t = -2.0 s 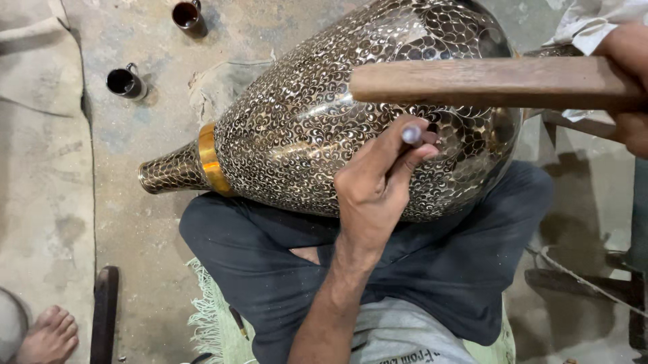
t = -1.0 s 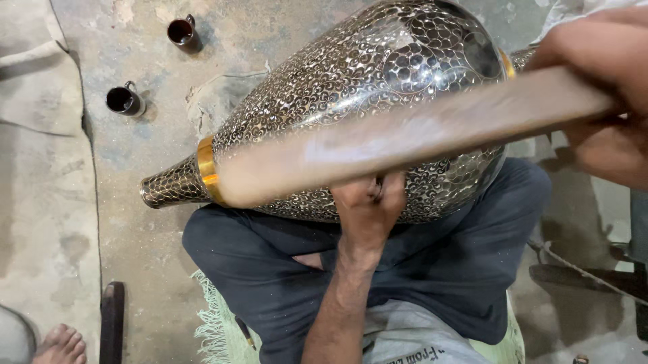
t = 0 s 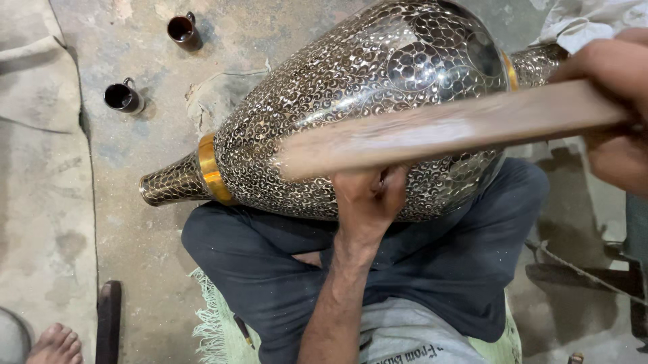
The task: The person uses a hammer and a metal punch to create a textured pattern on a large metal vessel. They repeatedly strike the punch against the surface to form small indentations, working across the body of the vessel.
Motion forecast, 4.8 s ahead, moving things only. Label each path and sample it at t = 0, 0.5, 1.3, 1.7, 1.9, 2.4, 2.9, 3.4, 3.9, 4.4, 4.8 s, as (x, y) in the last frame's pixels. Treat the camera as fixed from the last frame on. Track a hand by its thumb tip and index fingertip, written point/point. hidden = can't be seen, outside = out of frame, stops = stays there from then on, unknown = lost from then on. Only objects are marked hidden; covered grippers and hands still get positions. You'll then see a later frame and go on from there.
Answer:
wooden mallet stick: (456, 129) (453, 125) (460, 67) (466, 89) (459, 94) (414, 137) (438, 130) (424, 119) (426, 152) (457, 112) (414, 143)
metal punch: hidden hidden (387, 136) (406, 141) (406, 141) hidden hidden hidden hidden (395, 147) hidden
left hand: (409, 153)/(415, 146) (405, 150)/(412, 144) (408, 148)/(400, 130) (417, 149)/(408, 123) (417, 147)/(411, 125) (399, 153)/(399, 152) (397, 155)/(399, 148) (402, 152)/(406, 146) (395, 158)/(400, 151) (403, 156)/(397, 146) (374, 170)/(373, 187)
right hand: (587, 124)/(554, 84) (557, 123)/(539, 92) (551, 110)/(543, 63) (570, 112)/(561, 89) (552, 107)/(539, 73) (558, 123)/(522, 80) (563, 131)/(528, 82) (553, 125)/(539, 82) (549, 141)/(541, 93) (570, 133)/(554, 74) (541, 137)/(509, 99)

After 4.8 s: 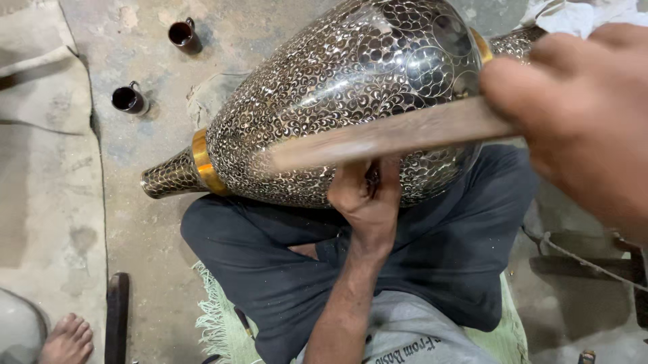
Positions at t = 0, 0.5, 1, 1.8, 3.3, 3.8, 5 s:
wooden mallet stick: (405, 133) (550, 96) (547, 166) (498, 206) (488, 185) (575, 245) (542, 201)
metal punch: hidden hidden hidden (464, 141) (467, 174) (473, 167) (470, 180)
left hand: (371, 164)/(370, 181) (242, 302)/(249, 294) (133, 325)/(132, 309) (441, 158)/(479, 135) (451, 170)/(478, 170) (454, 170)/(487, 158) (453, 185)/(484, 174)
right hand: (531, 122)/(495, 84) (518, 174)/(530, 164) (500, 212)/(510, 207) (470, 262)/(475, 248) (484, 240)/(498, 223) (491, 233)/(508, 226) (500, 216)/(522, 208)

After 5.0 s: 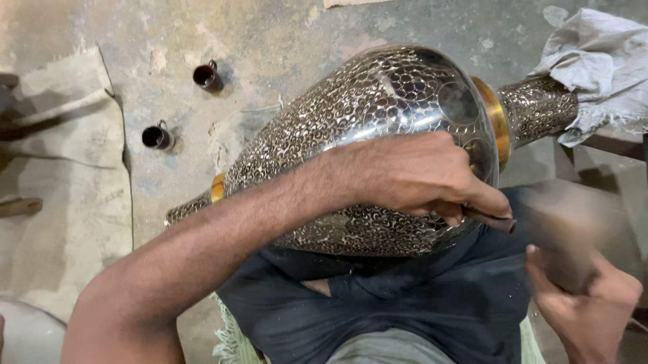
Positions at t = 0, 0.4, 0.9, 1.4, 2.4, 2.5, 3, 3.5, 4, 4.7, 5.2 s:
wooden mallet stick: (569, 238) (536, 237) (610, 282) (569, 200) (597, 250) (620, 308) (553, 221) (623, 299) (541, 231) (557, 234) (620, 295)
metal punch: (488, 218) (473, 214) (484, 218) (495, 153) (487, 205) (491, 208) (495, 215) (491, 213) (477, 215) (489, 227) (491, 227)
left hand: (470, 222)/(503, 213) (463, 223)/(488, 213) (461, 222)/(479, 209) (489, 165)/(526, 149) (474, 196)/(500, 197) (477, 199)/(502, 200) (476, 200)/(514, 205) (465, 191)/(510, 202) (471, 211)/(510, 211) (475, 221)/(507, 217) (468, 219)/(505, 218)
right hand: (523, 251)/(547, 244) (524, 257)/(540, 252) (529, 262)/(549, 258) (517, 271)/(532, 251) (533, 293)/(557, 294) (526, 293)/(550, 288) (530, 295)/(556, 270) (532, 280)/(554, 279) (533, 281)/(558, 294) (535, 276)/(559, 280) (541, 277)/(565, 293)

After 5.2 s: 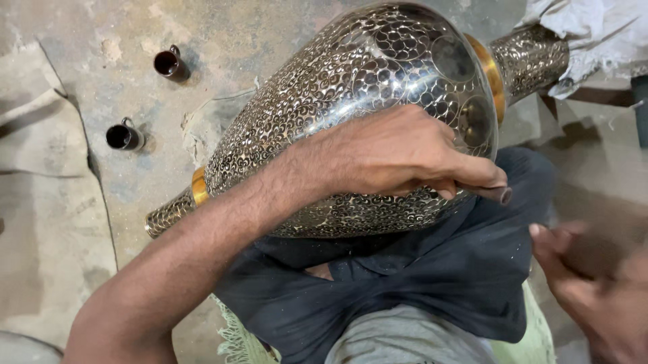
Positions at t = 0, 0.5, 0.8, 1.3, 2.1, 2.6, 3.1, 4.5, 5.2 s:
wooden mallet stick: (607, 243) (542, 178) (565, 192) (581, 149) (448, 240) (561, 139) (522, 105) (436, 128) (415, 138)
metal punch: (486, 191) (470, 136) (220, 88) (187, 290) (206, 211) (322, 146) (400, 133) hidden hidden
left hand: (462, 186)/(499, 181) (463, 139)/(505, 130) (232, 108)/(211, 73) (200, 277)/(190, 268) (221, 209)/(204, 191) (345, 151)/(335, 125) (410, 140)/(407, 114) (384, 166)/(392, 155) (375, 184)/(386, 172)
right hand: (533, 235)/(556, 247) (521, 235)/(540, 218) (525, 227)/(542, 225) (514, 202)/(522, 199) (470, 265)/(472, 240) (556, 203)/(549, 183) (592, 137)/(580, 108) (549, 126)/(515, 88) (523, 133)/(510, 94)

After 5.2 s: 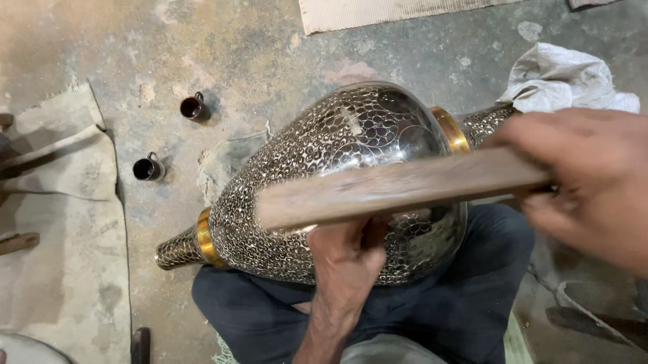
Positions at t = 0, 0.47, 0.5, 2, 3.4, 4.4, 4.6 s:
wooden mallet stick: (410, 186) (400, 177) (405, 182) (416, 161) (352, 134) (424, 165) (430, 171)
left hand: (371, 226)/(382, 216) (378, 211)/(389, 204) (378, 209)/(387, 201) (374, 198)/(378, 194) (375, 202)/(379, 203) (386, 193)/(393, 186) (387, 200)/(396, 187)
right hand: (514, 191)/(500, 153) (510, 181)/(484, 144) (506, 182)/(483, 147) (528, 158)/(506, 128) (513, 176)/(485, 136) (533, 174)/(510, 145) (537, 174)/(513, 147)

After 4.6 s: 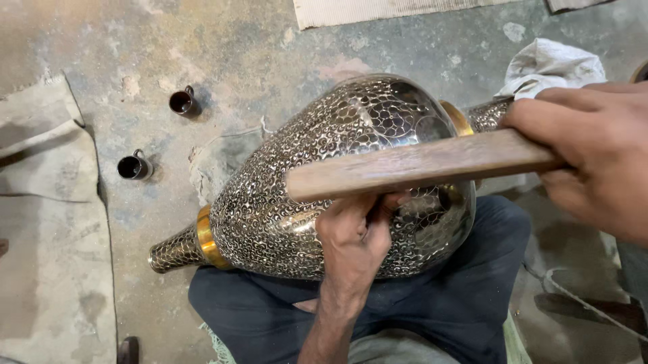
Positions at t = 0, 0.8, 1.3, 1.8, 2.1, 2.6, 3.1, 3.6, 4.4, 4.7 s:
wooden mallet stick: (427, 166) (449, 138) (338, 176) (446, 130) (430, 139) (385, 176) (354, 162) (404, 176) (426, 169) (389, 166)
metal punch: hidden (376, 180) (371, 215) (373, 194) (379, 191) (379, 194) (379, 196) hidden hidden hidden
left hand: (386, 195)/(395, 182) (394, 188)/(389, 173) (390, 193)/(383, 204) (387, 197)/(378, 172) (395, 195)/(382, 171) (389, 195)/(386, 192) (390, 195)/(390, 191) (391, 196)/(391, 189) (391, 194)/(394, 185) (387, 198)/(391, 192)
right hand: (531, 166)/(508, 141) (561, 147)/(531, 116) (527, 141)/(489, 111) (534, 153)/(506, 116) (538, 153)/(518, 123) (528, 154)/(484, 120) (523, 151)/(480, 121) (541, 154)/(494, 121) (573, 158)/(516, 112) (574, 161)/(516, 117)

